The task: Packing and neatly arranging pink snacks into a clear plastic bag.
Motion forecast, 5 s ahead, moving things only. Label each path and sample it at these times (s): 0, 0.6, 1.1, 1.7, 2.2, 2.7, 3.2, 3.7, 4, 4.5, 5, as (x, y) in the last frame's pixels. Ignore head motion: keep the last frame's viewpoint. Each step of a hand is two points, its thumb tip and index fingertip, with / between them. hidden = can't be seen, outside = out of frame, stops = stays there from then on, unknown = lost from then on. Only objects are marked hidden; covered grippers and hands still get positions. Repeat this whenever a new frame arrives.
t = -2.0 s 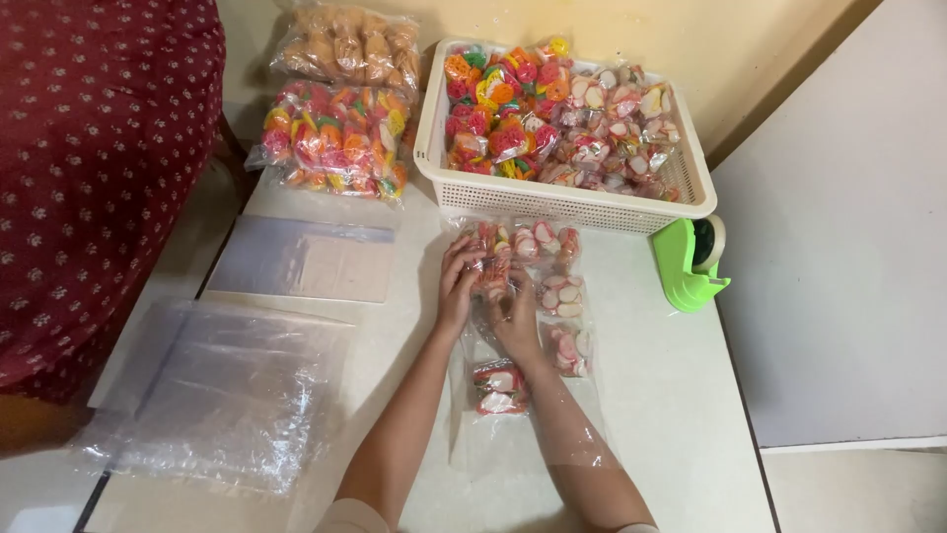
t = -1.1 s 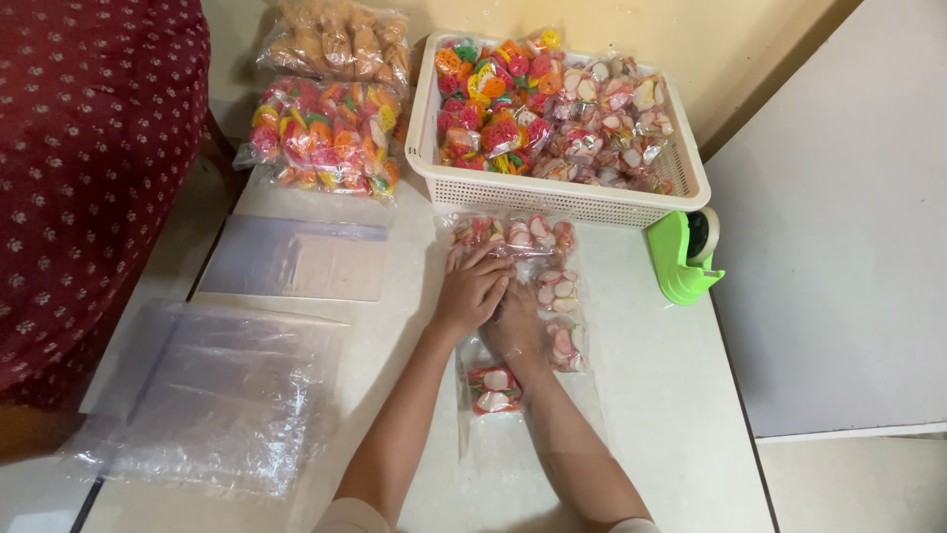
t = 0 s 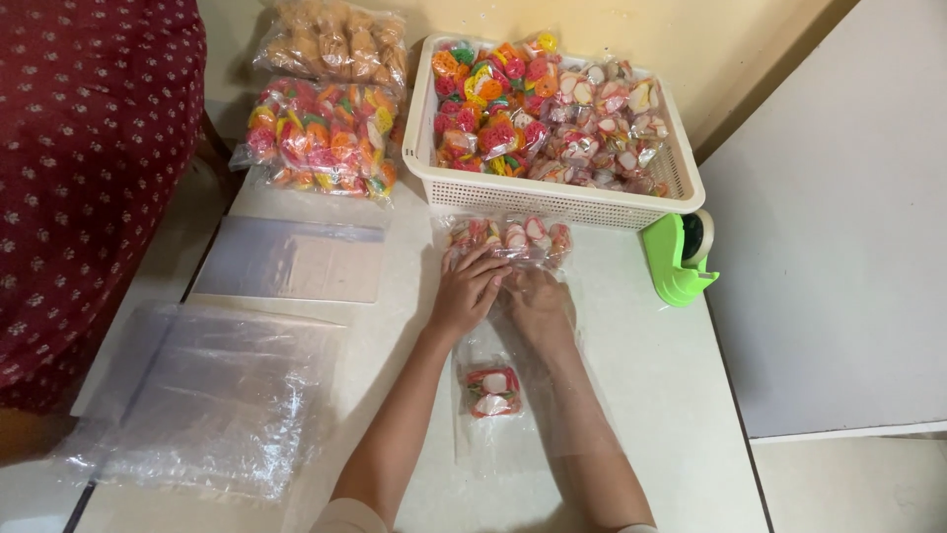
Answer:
small pink snack packet: hidden hidden hidden (545, 292) (537, 283) (538, 279) (539, 279) (538, 273) hidden hidden hidden
left hand: (498, 276)/(511, 271) (502, 277)/(510, 275) (521, 277)/(523, 279) (517, 272)/(519, 276) (517, 274)/(522, 276) (516, 276)/(523, 278) (517, 277)/(528, 274) (518, 272)/(532, 267) (538, 269)/(550, 265) (541, 276)/(549, 272) (541, 273)/(547, 272)
right hand: (505, 285)/(516, 274) (503, 296)/(518, 263) (514, 316)/(532, 274) (519, 325)/(515, 294) (504, 309)/(553, 256) (529, 291)/(539, 272) (532, 294)/(552, 273) (503, 300)/(523, 280) (498, 293)/(538, 258) (509, 295)/(535, 270) (496, 368)/(495, 344)

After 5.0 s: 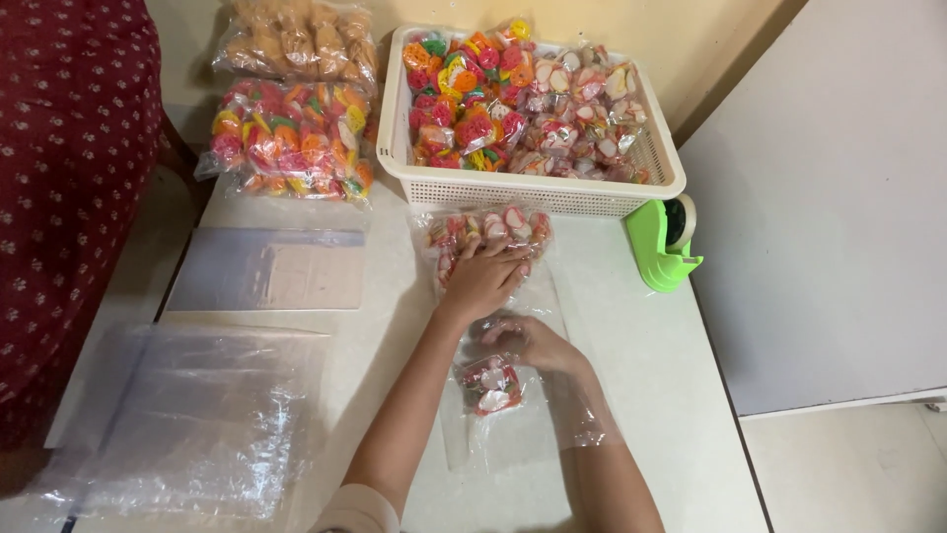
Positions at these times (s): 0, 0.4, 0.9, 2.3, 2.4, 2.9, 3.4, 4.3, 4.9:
small pink snack packet: (490, 383) (500, 362) (534, 330) (545, 280) (545, 277) (545, 261) stops
left hand: (525, 268)/(531, 266) (525, 267)/(532, 268) (527, 268)/(531, 267) (524, 269)/(529, 267) (524, 269)/(528, 264) (540, 284)/(540, 279) (466, 246)/(474, 226) (450, 261)/(440, 232) (449, 263)/(444, 235)
right hand: (485, 367)/(483, 343) (488, 380)/(489, 339) (521, 334)/(540, 317) (514, 309)/(525, 287) (518, 314)/(536, 270) (514, 325)/(536, 282) (517, 321)/(535, 290) (440, 321)/(446, 307) (469, 292)/(481, 288)

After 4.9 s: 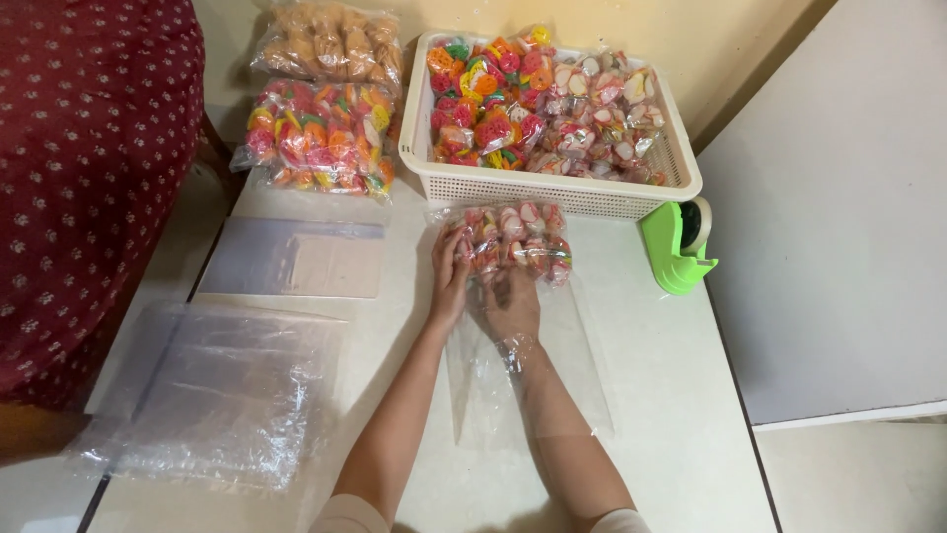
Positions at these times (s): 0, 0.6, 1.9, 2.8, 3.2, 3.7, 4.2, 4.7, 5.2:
clear plastic bag with pink snacks: (519, 314) (518, 315) (519, 312) (516, 311) (516, 311) (517, 312) (519, 312) (506, 314) (504, 326)
left hand: (464, 255)/(460, 228) (461, 255)/(458, 230) (464, 257)/(458, 232) (464, 258)/(456, 232) (465, 257)/(457, 231) (465, 257)/(457, 231) (464, 265)/(453, 238) (461, 282)/(457, 253) (468, 348)/(470, 311)
right hand: (482, 284)/(494, 281) (511, 278)/(514, 284) (498, 286)/(501, 301) (499, 270)/(529, 267) (492, 283)/(502, 279) (475, 292)/(481, 284) (473, 309)/(467, 295) (444, 337)/(439, 300) (446, 413)/(443, 400)

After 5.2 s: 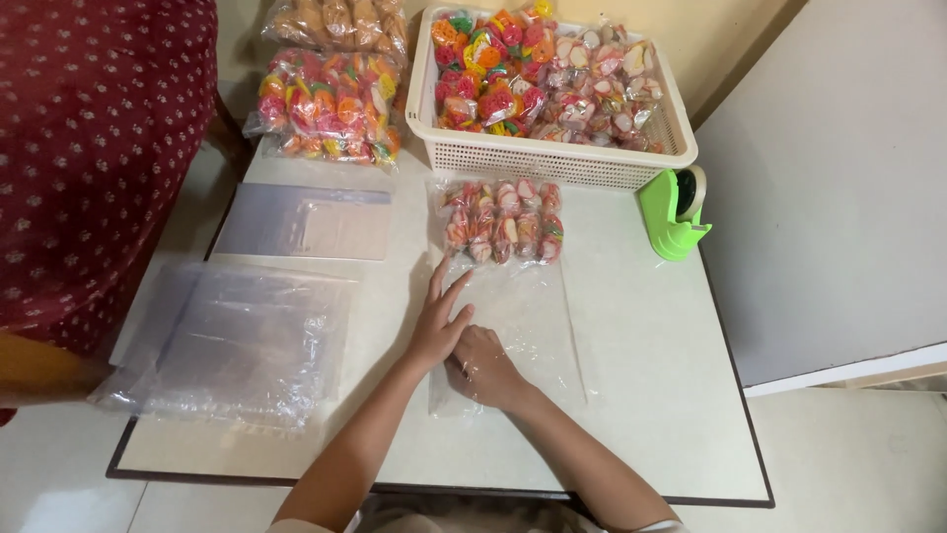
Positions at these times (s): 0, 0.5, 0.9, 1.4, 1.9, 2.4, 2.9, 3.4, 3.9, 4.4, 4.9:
clear plastic bag with pink snacks: (506, 287) (502, 287) (500, 297) (497, 298) (498, 299) (495, 301) (495, 301) (501, 300) (535, 257) (528, 201) (525, 165)
small pink snack packet: (550, 240) (550, 240) (550, 240) (550, 240) (550, 240) (550, 240) (550, 240) (548, 267) hidden hidden hidden
small pink snack packet: (505, 240) (505, 240) (505, 240) (505, 240) (505, 240) (505, 240) (505, 240) (502, 262) hidden hidden hidden
small pink snack packet: (528, 237) (528, 237) (528, 237) (528, 237) (528, 237) (528, 237) (528, 237) (526, 261) hidden hidden hidden
small pink snack packet: (481, 240) (481, 240) (481, 240) (481, 240) (481, 240) (481, 240) (481, 240) (476, 260) hidden hidden hidden
left hand: (472, 306)/(474, 271) (475, 356)/(488, 326) (437, 394)/(458, 371) (408, 395)/(431, 365) (434, 383)/(445, 367) (433, 347)/(456, 305) (438, 357)/(461, 330) (438, 317)/(457, 306) (449, 221)/(474, 225) (455, 102)/(484, 110) (457, 35)/(476, 30)
right hand: (451, 368)/(448, 358) (508, 315)/(519, 289) (507, 392)/(492, 368) (612, 400)/(601, 404) (590, 400)/(585, 396) (560, 355)/(584, 301) (555, 365)/(541, 336) (591, 342)/(573, 324) (654, 247)/(638, 253) (660, 146)/(644, 158) (679, 85)/(663, 89)

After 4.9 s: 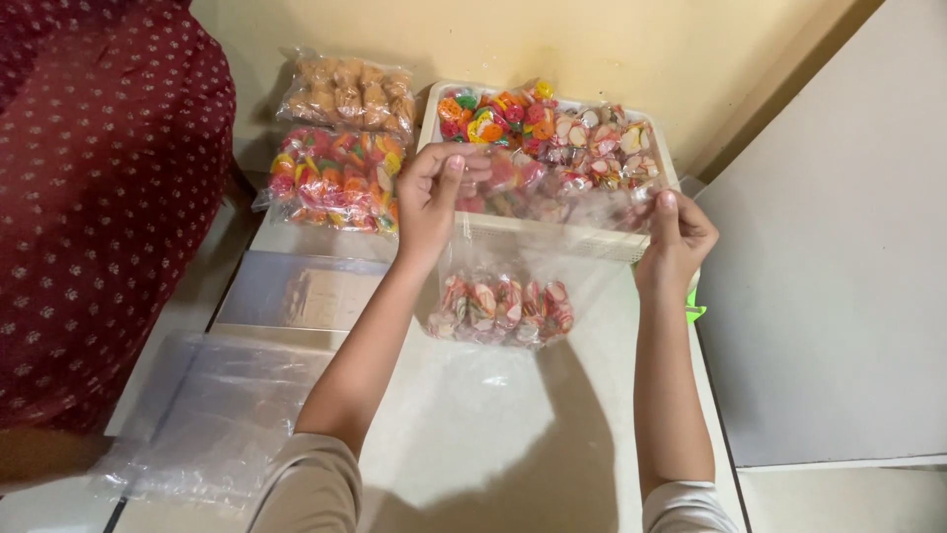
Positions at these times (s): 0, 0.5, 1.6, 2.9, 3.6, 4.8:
clear plastic bag with pink snacks: (521, 259) (520, 253) (518, 274) (520, 262) (528, 276) (521, 282)
left hand: (456, 156)/(474, 150) (455, 145)/(468, 136) (480, 285)/(473, 276) (452, 272)/(446, 265) (445, 283)/(444, 280) (494, 252)/(505, 242)
right hand: (670, 193)/(655, 194) (684, 181)/(671, 180) (548, 297)/(555, 291) (655, 206)/(653, 187) (683, 185)/(679, 177) (573, 311)/(582, 312)

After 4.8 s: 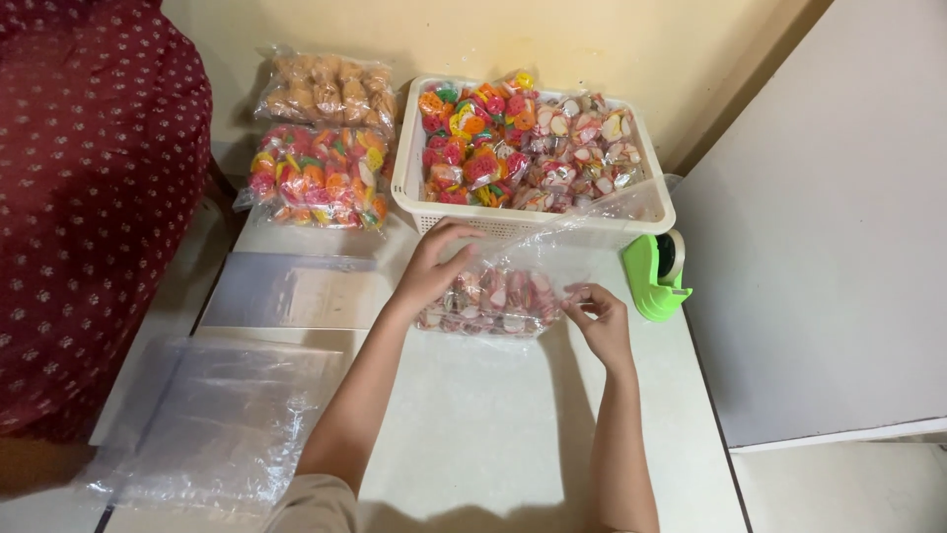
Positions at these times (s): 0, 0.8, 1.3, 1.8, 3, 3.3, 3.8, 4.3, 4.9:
clear plastic bag with pink snacks: (506, 275) (512, 276) (506, 283) (503, 292) (498, 293) (495, 293) stops
left hand: (477, 246)/(488, 235) (513, 236)/(528, 229) (518, 231)/(525, 237) (510, 237)/(512, 250) (468, 297)/(461, 263) (463, 301)/(457, 263) (456, 311)/(454, 270) (482, 294)/(483, 265) (473, 290)/(474, 288)
right hand: (559, 302)/(568, 304) (567, 296)/(589, 282) (568, 299)/(578, 292) (568, 307)/(564, 308) (560, 306)/(559, 305) (561, 307)/(556, 303) (541, 295)/(557, 250) (504, 306)/(506, 290) (502, 296)/(505, 282)

